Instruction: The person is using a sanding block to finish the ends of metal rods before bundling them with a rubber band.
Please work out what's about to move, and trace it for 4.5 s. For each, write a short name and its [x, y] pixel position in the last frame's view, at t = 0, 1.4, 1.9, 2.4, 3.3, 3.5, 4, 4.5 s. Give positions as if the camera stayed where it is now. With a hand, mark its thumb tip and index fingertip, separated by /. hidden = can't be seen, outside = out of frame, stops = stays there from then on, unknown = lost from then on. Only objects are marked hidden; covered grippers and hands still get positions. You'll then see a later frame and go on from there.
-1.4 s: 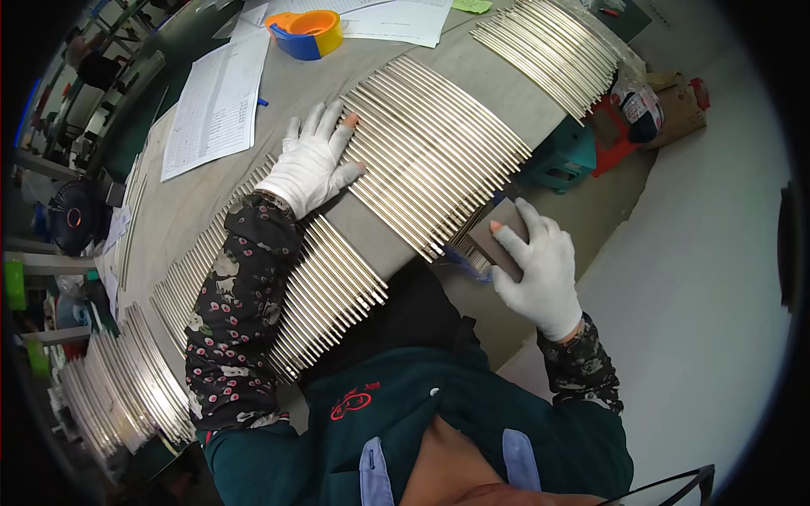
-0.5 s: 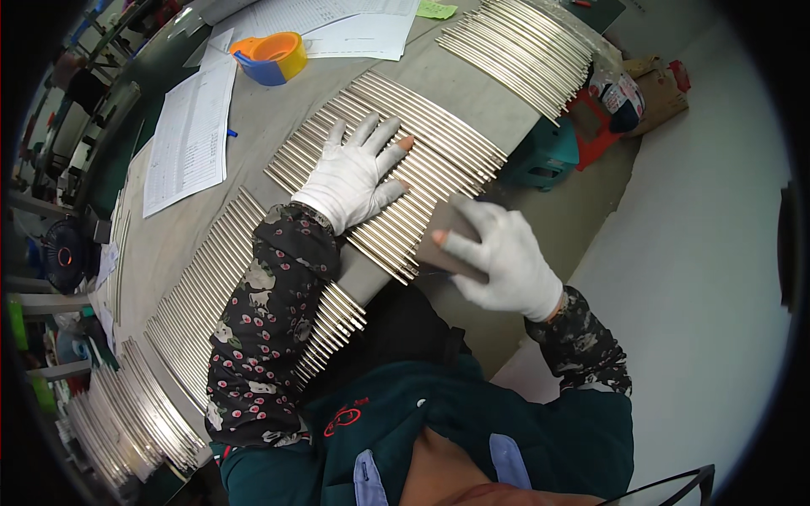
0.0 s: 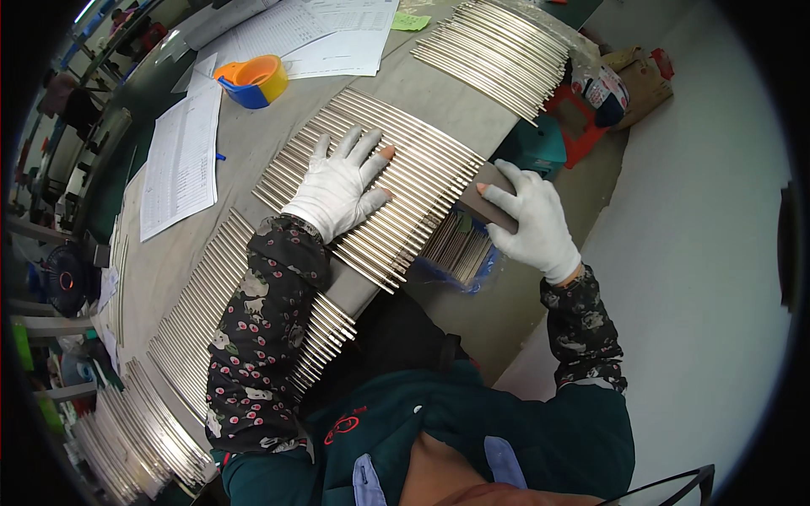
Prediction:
brown sanding block: [489, 197] [529, 185] [534, 172] [519, 143] [520, 140] [533, 131] [528, 151] [527, 161]
shiny metal rod: [420, 120] [394, 106] [409, 110] [410, 112] [412, 111] [411, 109] [397, 105] [413, 106]
left hand: [388, 196]/[386, 150] [459, 143]/[450, 132] [476, 149]/[470, 143] [472, 148]/[470, 143] [473, 149]/[467, 148] [476, 144]/[468, 143] [472, 130]/[469, 119] [463, 156]/[458, 146]
right hand: [499, 226]/[489, 191] [528, 211]/[533, 174] [534, 198]/[537, 158] [522, 168]/[518, 137] [523, 163]/[516, 128] [535, 152]/[533, 119] [529, 171]/[529, 137] [530, 185]/[529, 150]

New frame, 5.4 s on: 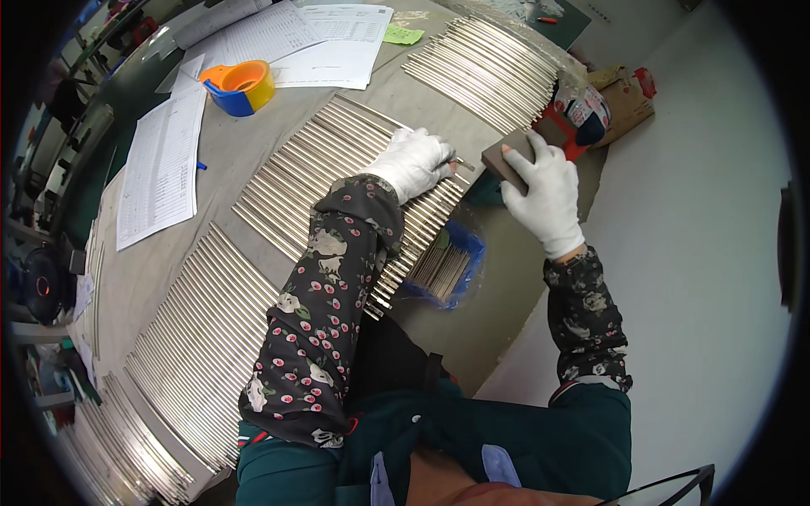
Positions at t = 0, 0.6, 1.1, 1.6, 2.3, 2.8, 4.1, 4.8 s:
brown sanding block: [510, 161] [512, 171] [488, 171] [507, 172] [512, 184] [472, 191] [505, 185] [513, 163]
left hand: [453, 171]/[444, 164] [454, 170]/[447, 163] [452, 168]/[445, 163] [447, 158]/[444, 145] [437, 182]/[443, 170] [435, 179]/[439, 172] [441, 185]/[441, 178] [449, 175]/[439, 176]
right hand: [509, 183]/[508, 152] [511, 195]/[512, 161] [491, 196]/[486, 162] [507, 196]/[508, 160] [513, 210]/[515, 173] [477, 221]/[467, 185] [506, 214]/[507, 175] [500, 197]/[497, 161]

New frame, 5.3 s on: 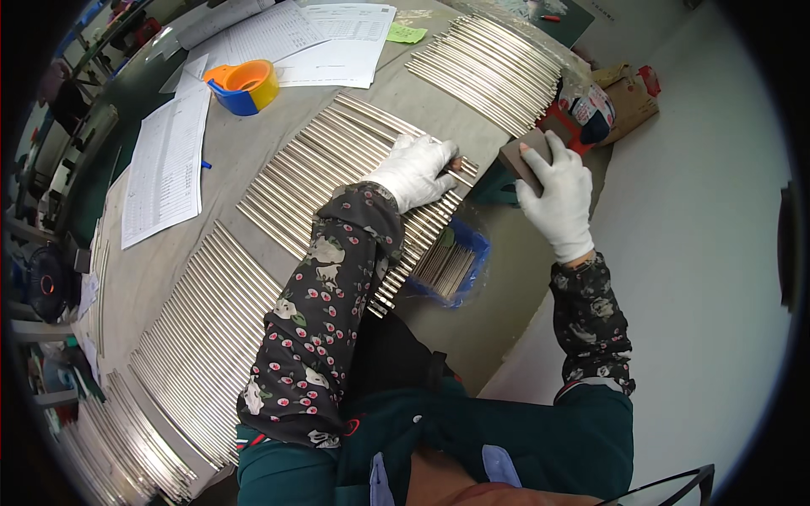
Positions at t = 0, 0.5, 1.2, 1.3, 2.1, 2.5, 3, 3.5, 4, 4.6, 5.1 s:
brown sanding block: [528, 159] [482, 182] [508, 183] [509, 183] [467, 193] [488, 177] [476, 183] [513, 184] [480, 199] [468, 198] [507, 167]
shiny metal rod: hidden hidden [385, 145] [385, 145] [386, 145] [388, 144] [388, 144] [402, 137] hidden hidden hidden
left hand: [455, 177]/[449, 172] [449, 177]/[446, 170] [438, 195]/[436, 184] [439, 194]/[437, 184] [440, 187]/[438, 183] [448, 183]/[443, 178] [443, 182]/[440, 176] [435, 196]/[435, 182] [437, 189]/[437, 183] [439, 191]/[436, 184] [443, 184]/[436, 182]
right hand: [516, 189]/[515, 154] [495, 203]/[490, 168] [511, 212]/[511, 175] [510, 212]/[510, 175] [481, 216]/[470, 183] [491, 208]/[484, 172] [488, 209]/[480, 174] [514, 210]/[515, 173] [486, 230]/[480, 191] [485, 219]/[472, 186] [502, 194]/[497, 161]

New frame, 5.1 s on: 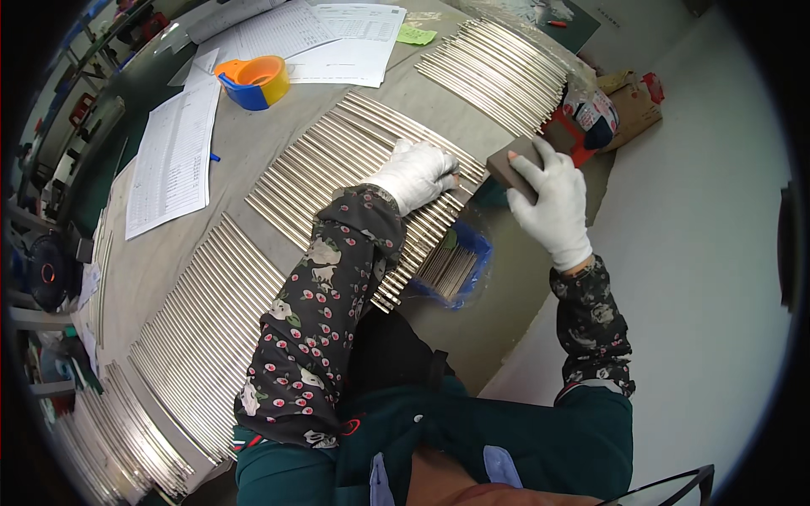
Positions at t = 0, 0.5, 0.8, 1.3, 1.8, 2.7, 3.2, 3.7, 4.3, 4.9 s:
brown sanding block: [515, 167] [514, 180] [515, 187] [477, 206] [475, 206] [479, 207] [493, 192] [518, 182] [507, 191] [506, 181]
shiny metal rod: hidden hidden [382, 147] [389, 150] [390, 149] [390, 148] [392, 149] [385, 143] [405, 145] hidden
left hand: [451, 182]/[444, 180] [449, 172]/[449, 158] [435, 198]/[434, 184] [444, 193]/[445, 188] [447, 192]/[446, 188] [454, 188]/[448, 184] [454, 188]/[445, 185] [447, 173]/[449, 159] [438, 197]/[440, 193] [441, 195]/[440, 190]
right hand: [510, 194]/[506, 160] [514, 207]/[515, 172] [515, 214]/[515, 177] [494, 227]/[489, 191] [495, 222]/[488, 185] [494, 228]/[486, 191] [505, 213]/[501, 179] [517, 211]/[516, 173] [511, 221]/[509, 180] [501, 212]/[498, 176]

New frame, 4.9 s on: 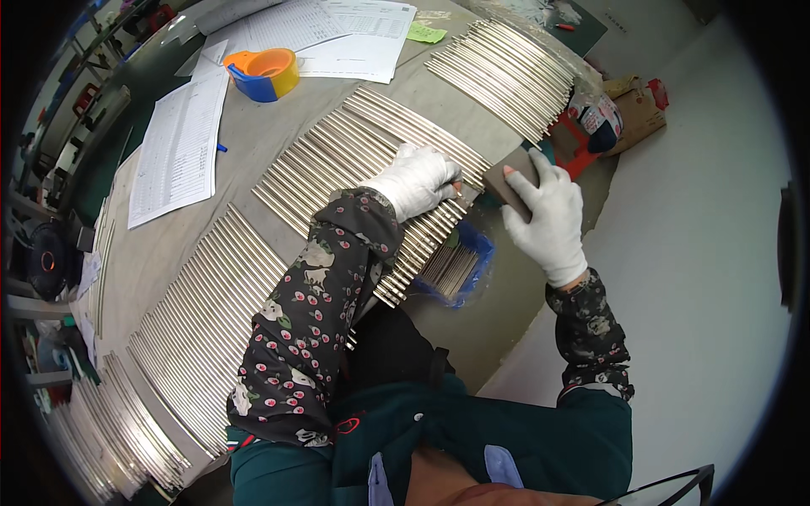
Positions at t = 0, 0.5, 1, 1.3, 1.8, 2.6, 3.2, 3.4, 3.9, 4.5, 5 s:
brown sanding block: [513, 180] [512, 182] [514, 193] [505, 195] [515, 174] [509, 180] [525, 195] [518, 194] [507, 184] stops
left hand: [447, 192]/[445, 188] [450, 185]/[449, 175] [442, 204]/[439, 195] [454, 192]/[443, 188] [448, 196]/[446, 188] [451, 191]/[444, 187] [437, 200]/[437, 184] [436, 208]/[434, 196] [441, 203]/[441, 196] [443, 203]/[442, 197] [445, 197]/[440, 191]
right hand: [506, 211]/[504, 174] [513, 213]/[513, 174] [516, 223]/[516, 184] [508, 226]/[506, 186] [505, 212]/[504, 174] [506, 215]/[502, 179] [523, 223]/[525, 185] [519, 224]/[520, 185] [499, 223]/[496, 186] [506, 219]/[502, 181] [505, 220]/[502, 182]

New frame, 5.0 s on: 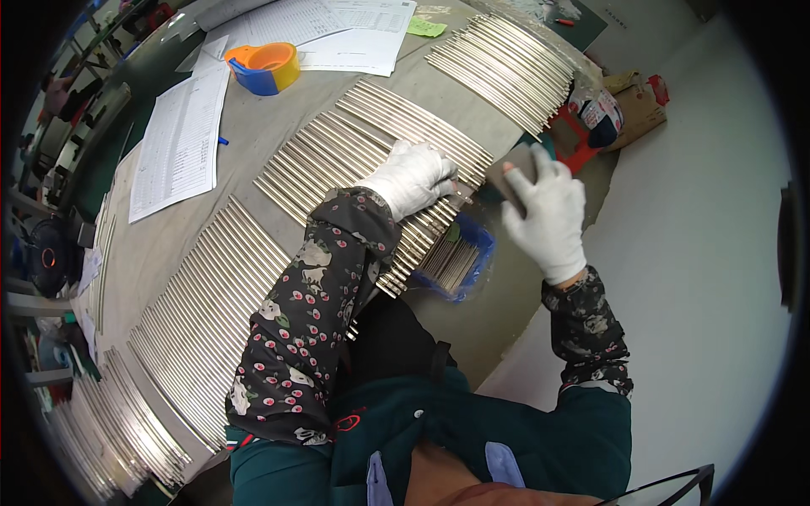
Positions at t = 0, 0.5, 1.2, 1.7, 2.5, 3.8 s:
shiny metal rod: hidden [379, 153] [385, 153] [385, 153] [394, 146] hidden
left hand: [448, 191]/[443, 185] [433, 201]/[432, 191] [444, 194]/[441, 192] [444, 194]/[441, 192] [427, 209]/[432, 201] [441, 200]/[437, 194]
right hand: [508, 212]/[505, 175] [519, 219]/[520, 181] [501, 211]/[498, 174] [503, 213]/[499, 174] [513, 222]/[513, 181] [519, 204]/[521, 166]

